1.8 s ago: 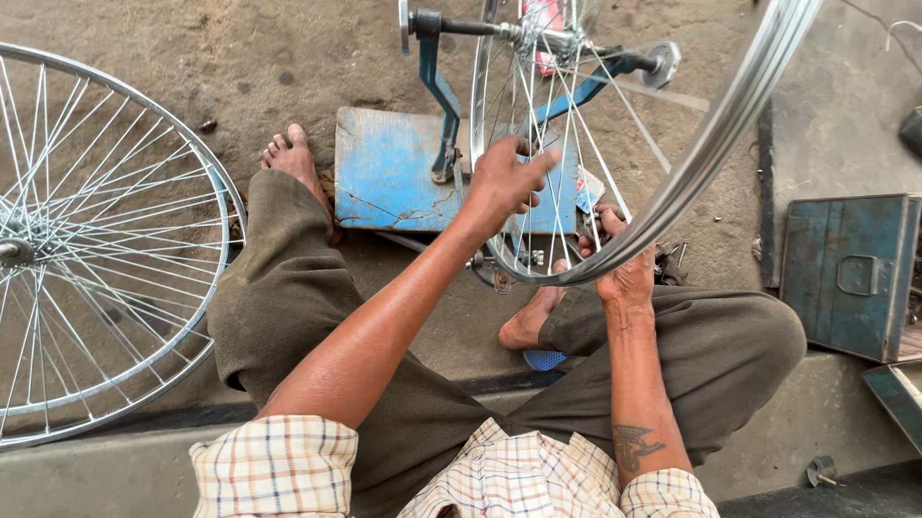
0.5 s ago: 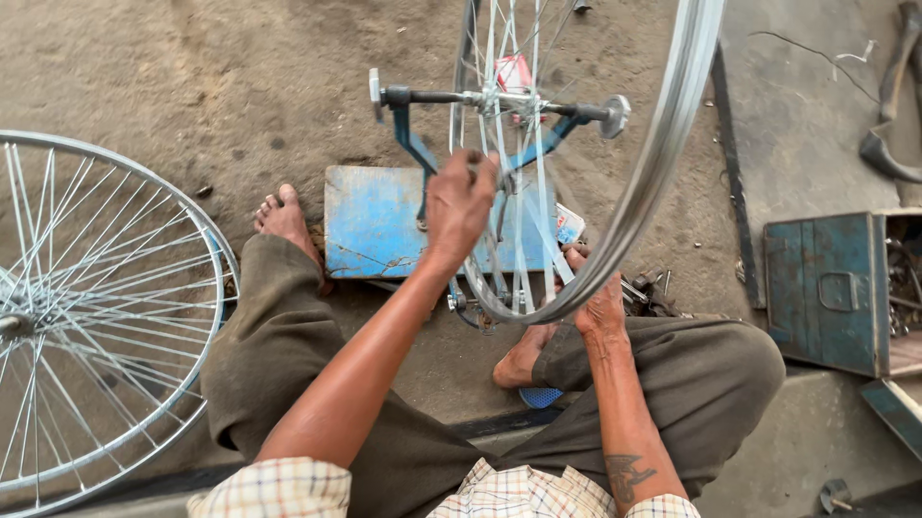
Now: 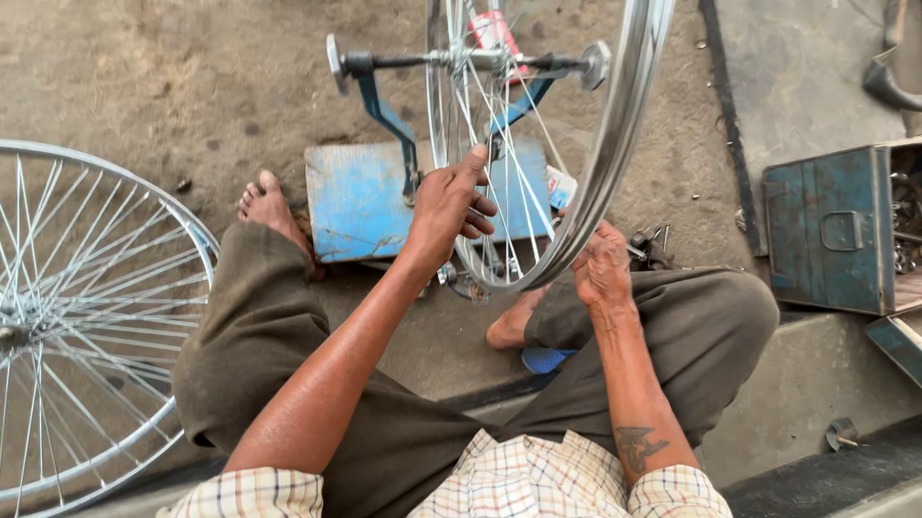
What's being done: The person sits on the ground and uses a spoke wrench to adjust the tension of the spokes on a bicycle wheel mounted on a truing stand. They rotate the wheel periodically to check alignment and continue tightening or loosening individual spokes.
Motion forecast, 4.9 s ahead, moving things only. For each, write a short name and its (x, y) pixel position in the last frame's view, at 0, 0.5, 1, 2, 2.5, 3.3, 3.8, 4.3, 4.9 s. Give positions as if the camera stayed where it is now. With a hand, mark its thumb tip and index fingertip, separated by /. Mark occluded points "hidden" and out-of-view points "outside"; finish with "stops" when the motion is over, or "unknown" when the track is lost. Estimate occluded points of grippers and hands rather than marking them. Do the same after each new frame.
silver spoked bicycle wheel: (526, 101) (542, 132) (541, 136) (543, 140) (546, 142) (546, 136) stops
small round metal spoke wrench: (547, 232) (530, 244) (508, 238) (495, 218) (492, 268) (487, 265) (489, 254) (493, 237) (486, 238)
left hand: (477, 148)/(488, 185) (504, 194)/(488, 187) (492, 193)/(474, 181) (488, 211)/(486, 216) (497, 250)/(496, 245) (498, 247)/(487, 250) (497, 234)/(490, 241) (484, 220)/(487, 232) (479, 226)/(474, 201)
right hand: (579, 223)/(568, 212) (546, 242)/(542, 224) (523, 240)/(517, 221) (508, 231)/(505, 203) (507, 261)/(499, 241) (496, 261)/(494, 247) (503, 248)/(501, 234) (517, 233)/(506, 221) (509, 236)/(501, 223)

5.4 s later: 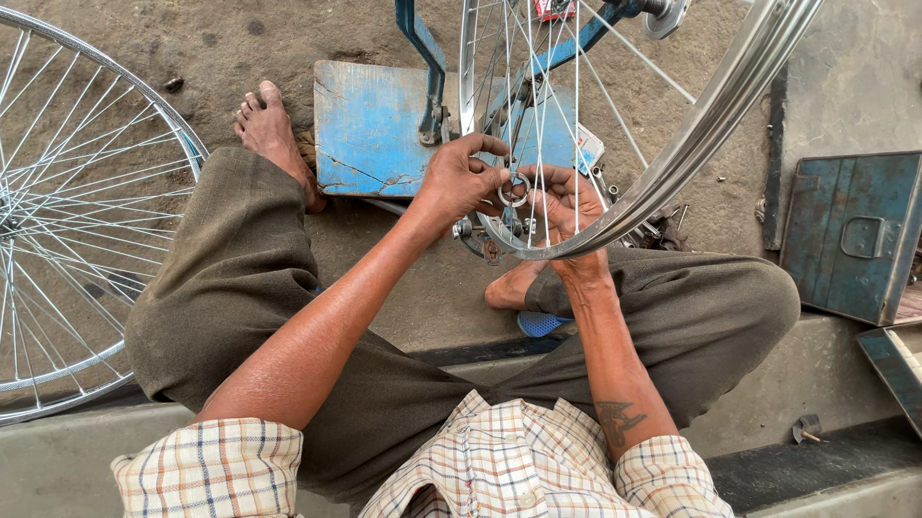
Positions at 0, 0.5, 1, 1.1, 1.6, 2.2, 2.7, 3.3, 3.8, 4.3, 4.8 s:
small round metal spoke wrench: (514, 189) (520, 188) (531, 185) (545, 182) (523, 193) (517, 214) (509, 224) (514, 228) (511, 222) (535, 205) (510, 203)
left hand: (505, 173)/(505, 150) (507, 169)/(510, 167) (519, 178)/(512, 184) (516, 164)/(510, 163) (519, 174)/(521, 165) (523, 183)/(517, 175) (522, 210)/(526, 194) (527, 221)/(496, 215) (525, 210)/(496, 209) (526, 175)/(520, 163) (504, 153)/(516, 176)
right hand: (536, 195)/(534, 171) (543, 186)/(546, 161) (548, 182)/(547, 161) (563, 174)/(560, 159) (528, 178)/(524, 169) (523, 209)/(519, 194) (520, 217)/(518, 206) (523, 231)/(520, 207) (511, 224)/(511, 194) (546, 205)/(553, 193) (514, 212)/(516, 207)

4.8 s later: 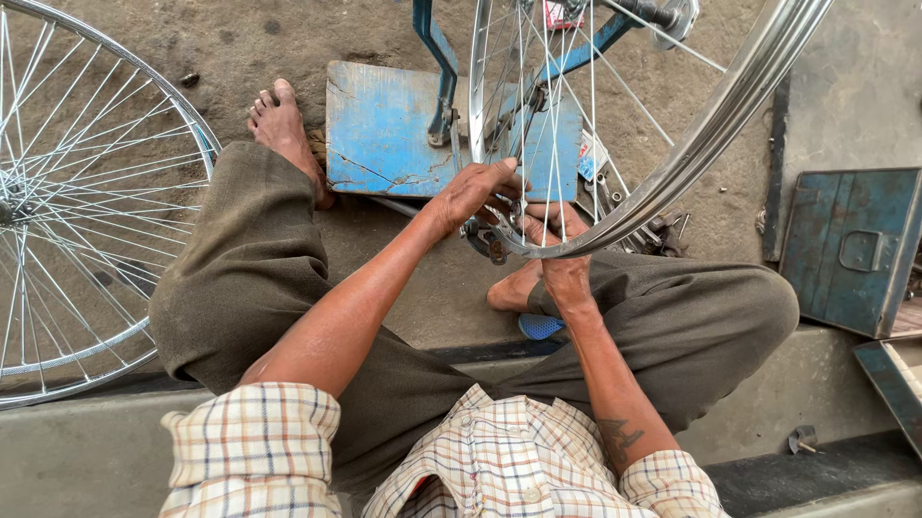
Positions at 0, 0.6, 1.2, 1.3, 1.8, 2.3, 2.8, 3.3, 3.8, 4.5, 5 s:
silver spoked bicycle wheel: (605, 79) (583, 91) (576, 98) (575, 99) (588, 95) (594, 91) (595, 88) (600, 89) (598, 86) (590, 89) (589, 91)
small round metal spoke wrench: (520, 210) (509, 215) (506, 222) (510, 219) (501, 199) (506, 194) (505, 202) (507, 217) (512, 215) (505, 214) (502, 207)
left hand: (516, 163)/(526, 185) (506, 227)/(518, 205) (514, 230)/(496, 208) (517, 209)/(497, 209) (502, 179)/(504, 174) (510, 183)/(511, 175) (512, 182)/(507, 187) (513, 202)/(518, 202) (511, 226)/(521, 203) (522, 204)/(500, 208) (514, 190)/(505, 189)
right hand: (524, 219)/(526, 215) (524, 228)/(521, 206) (527, 230)/(517, 203) (523, 233)/(515, 205) (523, 222)/(519, 215) (529, 213)/(530, 200) (516, 216)/(516, 202) (517, 218)/(516, 203) (538, 227)/(533, 214) (525, 214)/(515, 214) (517, 221)/(515, 198)

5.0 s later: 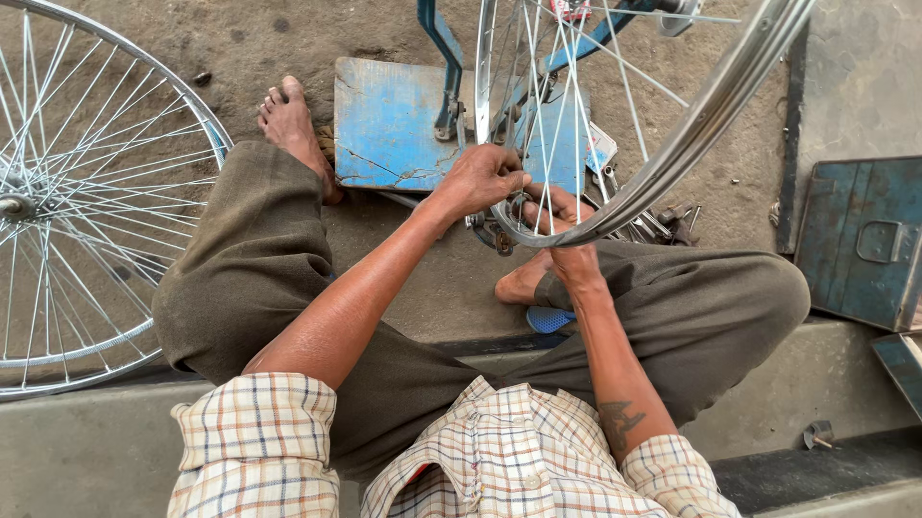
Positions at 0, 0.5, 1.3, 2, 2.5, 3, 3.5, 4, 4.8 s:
silver spoked bicycle wheel: (602, 75) (588, 81) (587, 73) (581, 75) (597, 77) (598, 74) (601, 70) (601, 56) (590, 63)
small round metal spoke wrench: (514, 197) (514, 187) (521, 185) (512, 204) (527, 219) (516, 203) (513, 197) (507, 178) (506, 187)
left hand: (526, 180)/(518, 179) (524, 175)/(523, 166) (538, 162)/(529, 121) (520, 208)/(523, 181) (526, 225)/(530, 212) (525, 190)/(515, 177) (522, 176)/(513, 160) (507, 166)/(504, 149) (509, 174)/(509, 168)
right hand: (529, 211)/(527, 188) (522, 204)/(516, 191) (533, 201)/(537, 183) (532, 211)/(529, 194) (549, 221)/(546, 209) (516, 214)/(516, 194) (522, 205)/(522, 180) (520, 198)/(516, 194) (519, 197)/(512, 186)

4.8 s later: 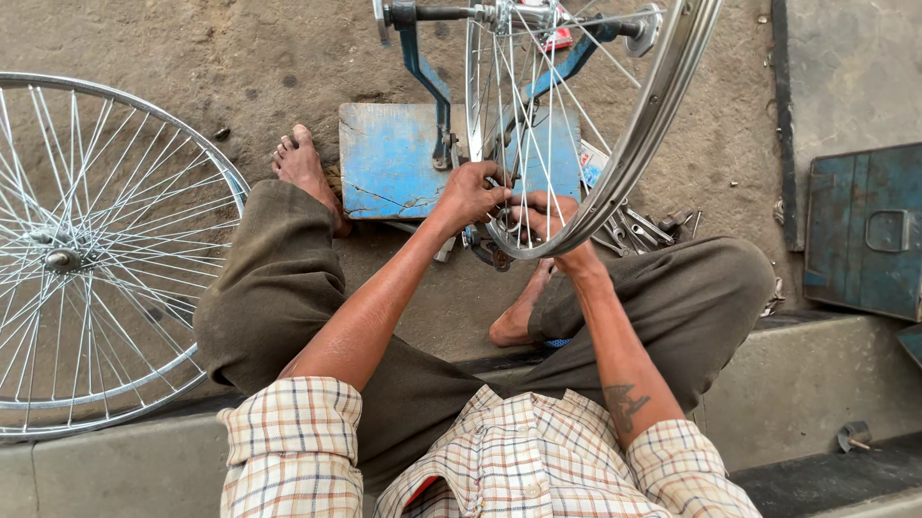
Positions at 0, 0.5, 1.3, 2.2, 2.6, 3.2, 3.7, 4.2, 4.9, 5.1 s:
silver spoked bicycle wheel: (571, 86) (575, 84) (575, 78) (578, 76) (575, 72) (582, 12) (558, 52) (549, 44) (573, 43) (573, 47)
small round metal spoke wrench: (506, 204) (510, 203) (521, 218) (519, 215) (518, 209) hidden hidden hidden (517, 225) (519, 223)
left hand: (507, 192)/(507, 187) (514, 200)/(517, 188) (518, 224)/(518, 209) (523, 214)/(502, 218) (519, 186)/(508, 165) (515, 175)/(522, 191) (522, 245)/(523, 237) (505, 248)/(508, 235) (518, 238)/(522, 213) (523, 238)/(523, 213)
right hand: (517, 211)/(511, 202) (512, 213)/(511, 205) (527, 220)/(525, 212) (514, 223)/(515, 209) (521, 212)/(522, 196) (526, 222)/(526, 205) (556, 250)/(535, 234) (529, 250)/(522, 244) (530, 235)/(526, 222) (526, 236)/(525, 228)

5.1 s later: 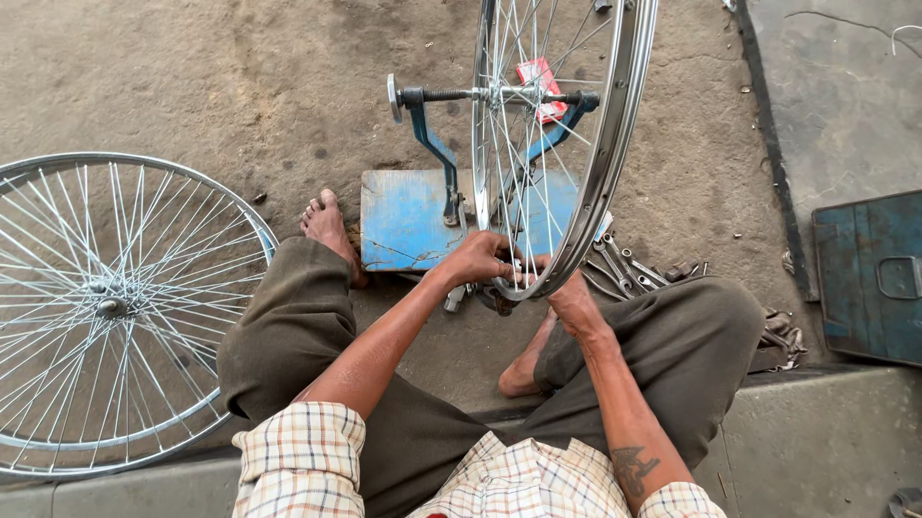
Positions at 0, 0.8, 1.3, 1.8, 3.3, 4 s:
small round metal spoke wrench: (516, 268) (521, 265) (520, 258) (518, 250) (528, 245) (517, 255)
left hand: (519, 282)/(520, 259) (526, 260)/(504, 265) (527, 246)/(500, 230) (523, 241)/(507, 217) (520, 227)/(511, 232) (513, 234)/(518, 251)
right hand: (520, 279)/(520, 272) (524, 276)/(524, 266) (535, 254)/(530, 246) (518, 257)/(513, 245) (535, 247)/(534, 236) (512, 265)/(515, 259)

